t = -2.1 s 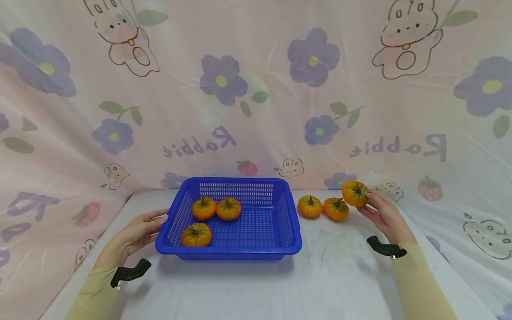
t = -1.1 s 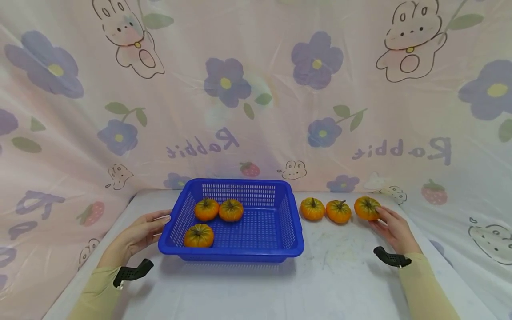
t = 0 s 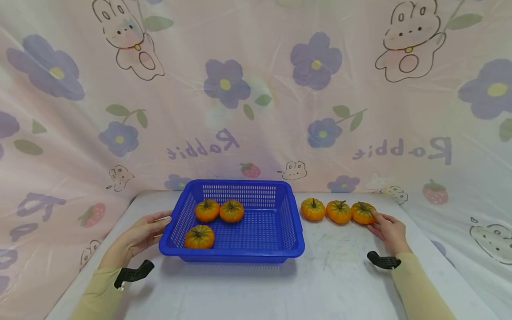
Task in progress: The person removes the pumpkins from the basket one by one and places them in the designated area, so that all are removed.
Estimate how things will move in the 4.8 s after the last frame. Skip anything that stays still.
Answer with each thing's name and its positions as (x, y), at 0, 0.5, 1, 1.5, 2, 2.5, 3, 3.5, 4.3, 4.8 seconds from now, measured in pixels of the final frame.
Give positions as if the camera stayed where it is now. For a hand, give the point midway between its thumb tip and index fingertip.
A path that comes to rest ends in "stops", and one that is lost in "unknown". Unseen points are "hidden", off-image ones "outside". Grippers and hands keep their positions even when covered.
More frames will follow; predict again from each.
right hand: (382, 215) (387, 216) (392, 211) (378, 192) (342, 188) (307, 181) (279, 187) (261, 191) (249, 192) (244, 200)

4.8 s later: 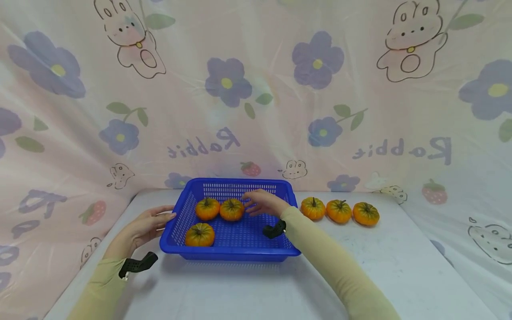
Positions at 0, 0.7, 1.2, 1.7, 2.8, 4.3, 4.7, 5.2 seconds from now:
small orange pumpkin: (232, 210) (232, 210) (231, 213) (230, 216) (228, 221) (247, 186) (258, 192) (276, 200)
right hand: (244, 199) (241, 201) (240, 206) (238, 211) (234, 218) (255, 182) (267, 187) (285, 194)

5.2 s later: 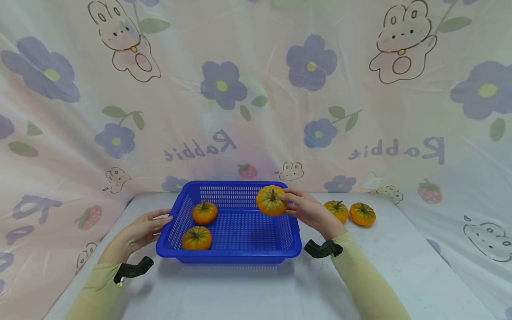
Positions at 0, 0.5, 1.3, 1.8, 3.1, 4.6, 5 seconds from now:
small orange pumpkin: (272, 201) (294, 203) (316, 221) (319, 233) stops
right hand: (281, 195) (304, 197) (330, 215) (331, 227) (329, 229) (341, 215) (335, 202)

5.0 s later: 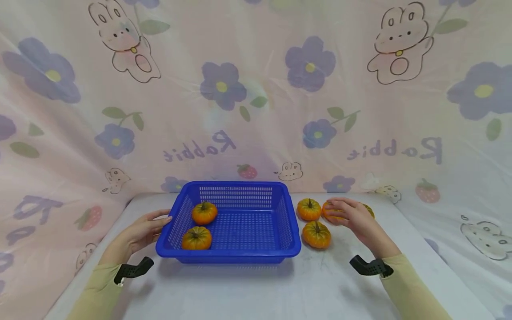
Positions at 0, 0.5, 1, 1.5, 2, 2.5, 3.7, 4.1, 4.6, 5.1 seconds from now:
right hand: (334, 201) (303, 195) (271, 191) (249, 192) (227, 201) (214, 211) (204, 222) (201, 228) (200, 233) (201, 233)

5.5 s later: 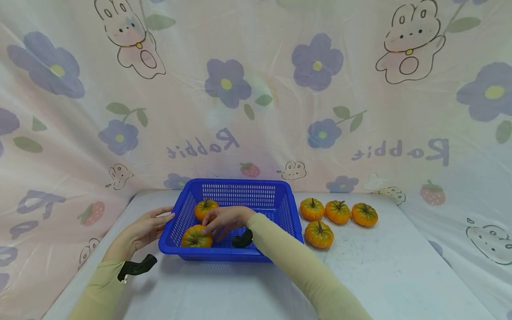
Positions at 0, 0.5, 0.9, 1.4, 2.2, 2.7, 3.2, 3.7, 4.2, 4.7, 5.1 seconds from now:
small orange pumpkin: (197, 237) (196, 238) (196, 238) (198, 237) (206, 210) (214, 204) (235, 200) (257, 206) (294, 202) (324, 211) (343, 223)
right hand: (204, 233) (202, 234) (202, 236) (203, 234) (213, 203) (224, 195) (243, 193) (268, 200) (305, 197) (341, 207) (359, 220)

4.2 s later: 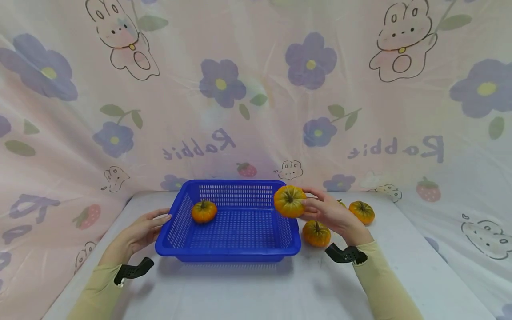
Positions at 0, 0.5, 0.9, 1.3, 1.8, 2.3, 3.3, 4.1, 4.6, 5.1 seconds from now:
small orange pumpkin: (290, 201) (321, 210) (339, 221) (348, 230) (348, 234) stops
right hand: (301, 196) (337, 206) (355, 218) (365, 229) (366, 231) (365, 232) (373, 218) (310, 187) (273, 187) (240, 191)

